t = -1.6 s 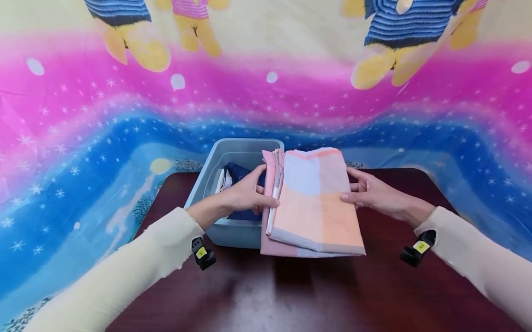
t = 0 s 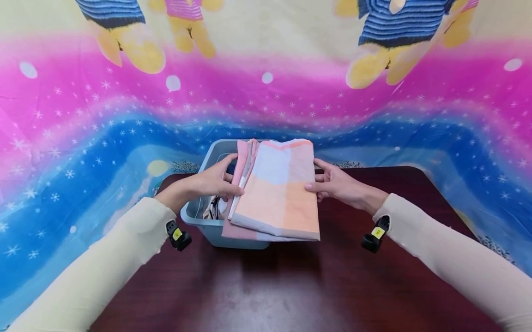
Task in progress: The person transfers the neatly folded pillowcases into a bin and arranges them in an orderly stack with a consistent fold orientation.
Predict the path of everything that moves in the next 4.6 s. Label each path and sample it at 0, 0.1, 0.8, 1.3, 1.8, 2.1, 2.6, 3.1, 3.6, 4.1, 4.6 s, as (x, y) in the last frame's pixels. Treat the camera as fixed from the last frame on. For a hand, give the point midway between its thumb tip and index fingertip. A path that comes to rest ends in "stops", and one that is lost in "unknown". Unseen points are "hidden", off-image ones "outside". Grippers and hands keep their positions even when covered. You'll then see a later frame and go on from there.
stack of folded pastel plaid pillowcases: (274, 189) (272, 189) (261, 182) (253, 178) (247, 174) (242, 175) (237, 169) (235, 167) (236, 175) (237, 179) (238, 180)
left hand: (245, 171) (243, 171) (235, 165) (229, 161) (224, 158) (221, 157) (216, 153) (214, 152) (216, 162) (216, 170) (217, 174)
right hand: (310, 170) (308, 169) (297, 164) (289, 160) (284, 156) (280, 157) (272, 154) (270, 153) (270, 161) (269, 164) (267, 166)

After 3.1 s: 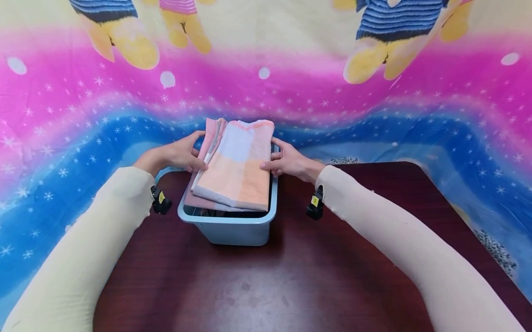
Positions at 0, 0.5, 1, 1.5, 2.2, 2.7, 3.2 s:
stack of folded pastel plaid pillowcases: (232, 164) (233, 172) (234, 176) (235, 177) (235, 179) (235, 180) hidden
left hand: (211, 149) (213, 159) (213, 167) (214, 171) stops
right hand: (267, 150) (267, 157) (266, 161) (265, 163) (264, 166) (263, 167) unknown

